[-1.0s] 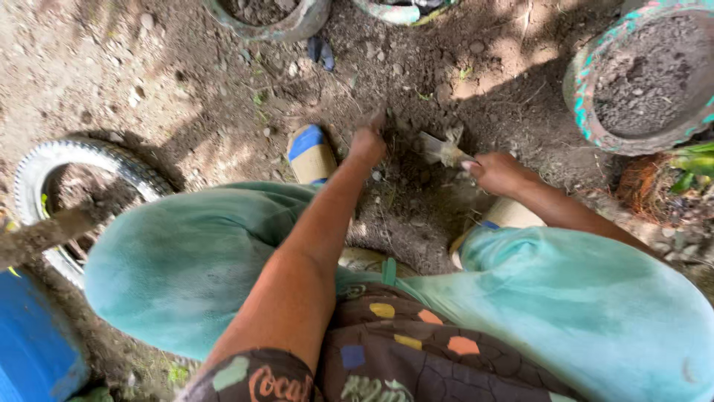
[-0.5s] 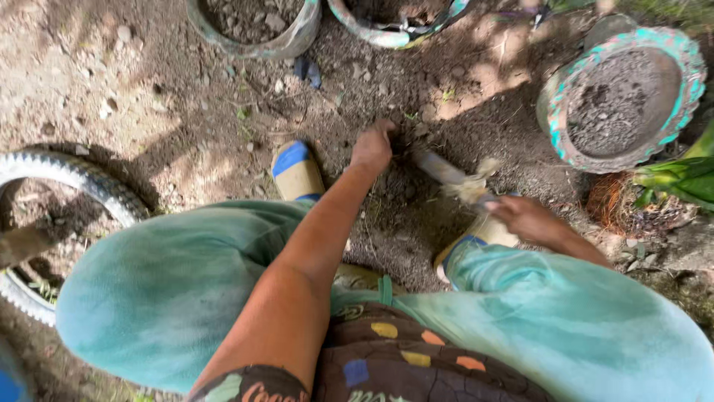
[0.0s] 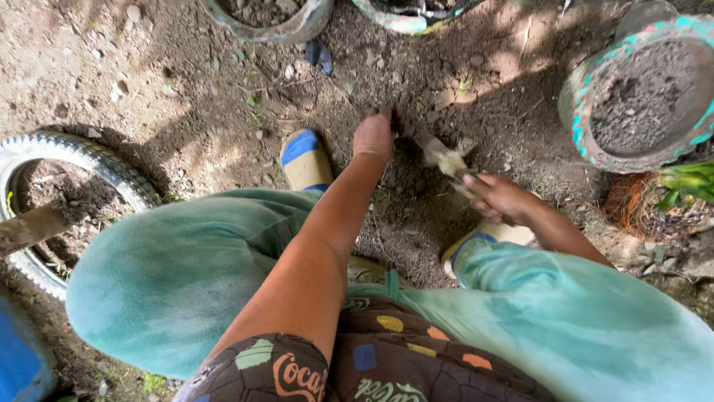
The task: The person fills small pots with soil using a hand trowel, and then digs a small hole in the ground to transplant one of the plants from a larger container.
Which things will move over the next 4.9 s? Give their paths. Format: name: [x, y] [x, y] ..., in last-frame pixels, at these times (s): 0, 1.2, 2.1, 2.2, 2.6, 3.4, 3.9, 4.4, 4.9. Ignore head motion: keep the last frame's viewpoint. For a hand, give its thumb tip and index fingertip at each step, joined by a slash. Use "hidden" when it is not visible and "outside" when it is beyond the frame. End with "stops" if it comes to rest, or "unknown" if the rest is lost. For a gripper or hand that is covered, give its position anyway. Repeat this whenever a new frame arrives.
machete-like digging blade with wrapped handle: [448, 163] [512, 134] [522, 41] [516, 48] [501, 110] [499, 134] [513, 127] [523, 133] [480, 162]
left hand: [391, 135]/[384, 114] [389, 187]/[389, 158] [434, 87]/[437, 32] [434, 89]/[439, 33] [421, 106]/[440, 87] [425, 102]/[457, 70] [457, 83]/[493, 38] [464, 75]/[498, 37] [417, 117]/[450, 103]
right hand: [471, 179]/[472, 190] [524, 167]/[527, 170] [529, 97]/[536, 70] [522, 100]/[526, 83] [524, 137]/[524, 145] [515, 169]/[516, 164] [513, 167]/[517, 158] [505, 170]/[517, 161] [490, 195]/[491, 184]

